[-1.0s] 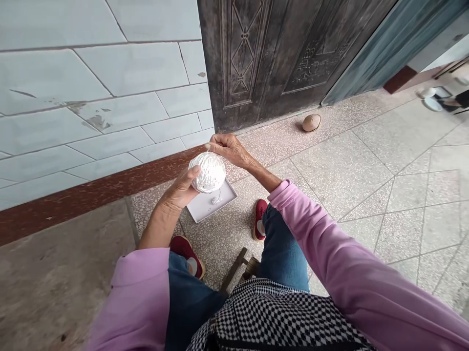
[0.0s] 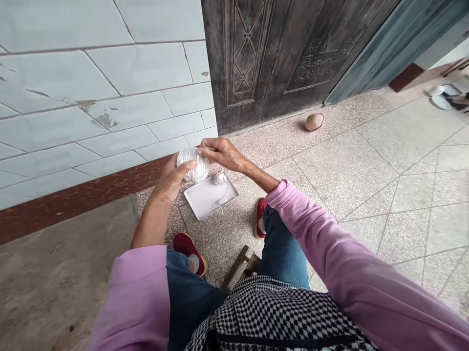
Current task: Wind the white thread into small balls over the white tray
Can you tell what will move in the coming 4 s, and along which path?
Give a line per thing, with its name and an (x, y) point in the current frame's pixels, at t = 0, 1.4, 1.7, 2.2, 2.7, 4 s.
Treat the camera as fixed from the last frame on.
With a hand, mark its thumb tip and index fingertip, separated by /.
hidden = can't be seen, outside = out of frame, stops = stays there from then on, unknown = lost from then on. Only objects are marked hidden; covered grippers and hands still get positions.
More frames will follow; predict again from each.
large white thread ball: (193, 165) hidden (197, 169) (175, 154) hidden (146, 153)
right hand: (183, 150)/(206, 158) (185, 152)/(206, 160) (196, 139)/(213, 149) (191, 166)/(200, 171) (184, 158)/(202, 162) (214, 184)/(210, 187)

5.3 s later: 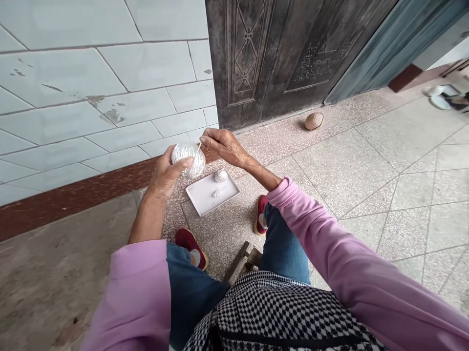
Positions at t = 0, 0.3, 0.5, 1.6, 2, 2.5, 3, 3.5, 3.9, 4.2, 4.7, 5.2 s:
large white thread ball: hidden (202, 163) (197, 157) (176, 151) (203, 164) (206, 162) (188, 158) (176, 155) (209, 168) (208, 163) (204, 163) (178, 151)
right hand: (192, 136)/(207, 147) (198, 129)/(215, 141) (199, 137)/(210, 148) (186, 174)/(191, 181) (192, 142)/(212, 152) (192, 139)/(212, 145) (192, 152)/(203, 159) (182, 177)/(193, 182) (194, 132)/(213, 144) (194, 133)/(215, 143) (193, 138)/(208, 145) (191, 162)/(199, 168)

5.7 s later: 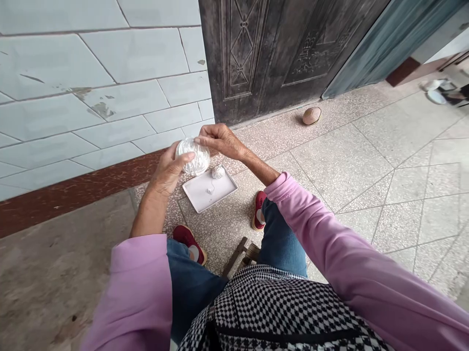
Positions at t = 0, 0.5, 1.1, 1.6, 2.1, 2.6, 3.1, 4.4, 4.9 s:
large white thread ball: (193, 156) (203, 157) (168, 146) (179, 150) (205, 154) (179, 142) (166, 145) (175, 141) (187, 148)
left hand: (197, 152)/(191, 145) (203, 156)/(203, 148) (160, 132)/(166, 136) (189, 145)/(167, 143) (206, 150)/(206, 147) (175, 132)/(179, 135) (172, 137)/(158, 138) (165, 128)/(171, 133) unknown
right hand: (183, 135)/(206, 144) (178, 124)/(206, 135) (177, 147)/(190, 155) (172, 148)/(188, 155) (182, 121)/(208, 132) (191, 145)/(200, 152) (174, 169)/(186, 174) (189, 146)/(198, 153) (172, 156)/(186, 165)

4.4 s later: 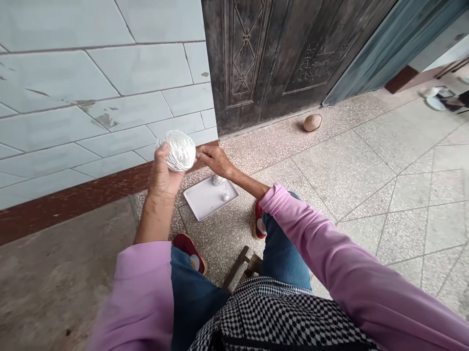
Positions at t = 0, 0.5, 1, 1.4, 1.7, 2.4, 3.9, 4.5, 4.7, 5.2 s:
large white thread ball: (177, 151) (190, 158) (203, 165) (208, 163) (189, 153) (164, 154) (198, 166) (195, 164) (189, 160) (180, 157)
right hand: (192, 155)/(201, 162) (175, 166)/(189, 175) (186, 130)/(212, 146) (194, 129)/(219, 139) (195, 144)/(209, 153) (193, 195)/(200, 198) (190, 130)/(207, 151) (184, 130)/(206, 149) (186, 139)/(203, 153) (193, 162)/(198, 169)

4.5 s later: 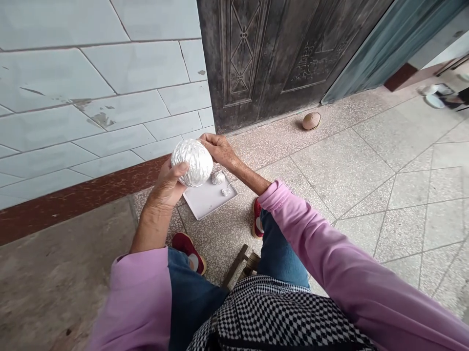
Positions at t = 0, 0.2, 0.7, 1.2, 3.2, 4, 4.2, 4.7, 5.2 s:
large white thread ball: (192, 163) (186, 158) (177, 156) (177, 156) (160, 152) (175, 156) (191, 163) (203, 167) (182, 157)
left hand: (188, 161)/(192, 149) (174, 148)/(185, 149) (165, 146)/(176, 143) (183, 150)/(171, 150) (159, 142)/(158, 144) (185, 151)/(164, 149) (196, 160)/(186, 154) (203, 168)/(203, 157) (174, 149)/(180, 142)
right hand: (181, 128)/(203, 147) (183, 138)/(201, 152) (191, 160)/(196, 167) (187, 170)/(195, 176) (178, 182)/(184, 187) (187, 179)/(188, 184) (200, 150)/(203, 159) (191, 134)/(213, 143) (198, 156)/(206, 163)

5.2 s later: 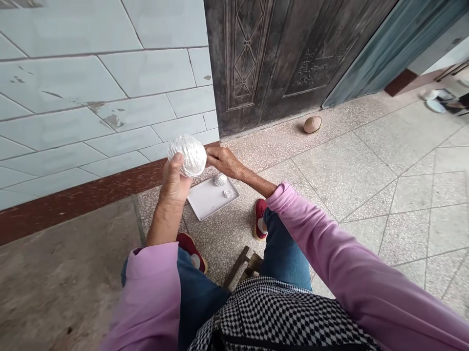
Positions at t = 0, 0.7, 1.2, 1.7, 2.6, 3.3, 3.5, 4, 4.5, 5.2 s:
large white thread ball: (188, 157) (186, 159) (203, 169) (195, 159) hidden (208, 166) (203, 160) (193, 160) (184, 158) (198, 162)
left hand: (181, 149)/(186, 143) (193, 159)/(176, 151) (196, 170)/(197, 152) (192, 155)/(192, 146) unknown
right hand: (203, 157)/(210, 164) (186, 152)/(204, 164) (193, 132)/(218, 143) (193, 143)/(210, 155) (188, 150)/(212, 157) (192, 128)/(214, 144) (192, 126)/(214, 144) (191, 135)/(206, 150) (199, 157)/(198, 165) (192, 142)/(211, 151)

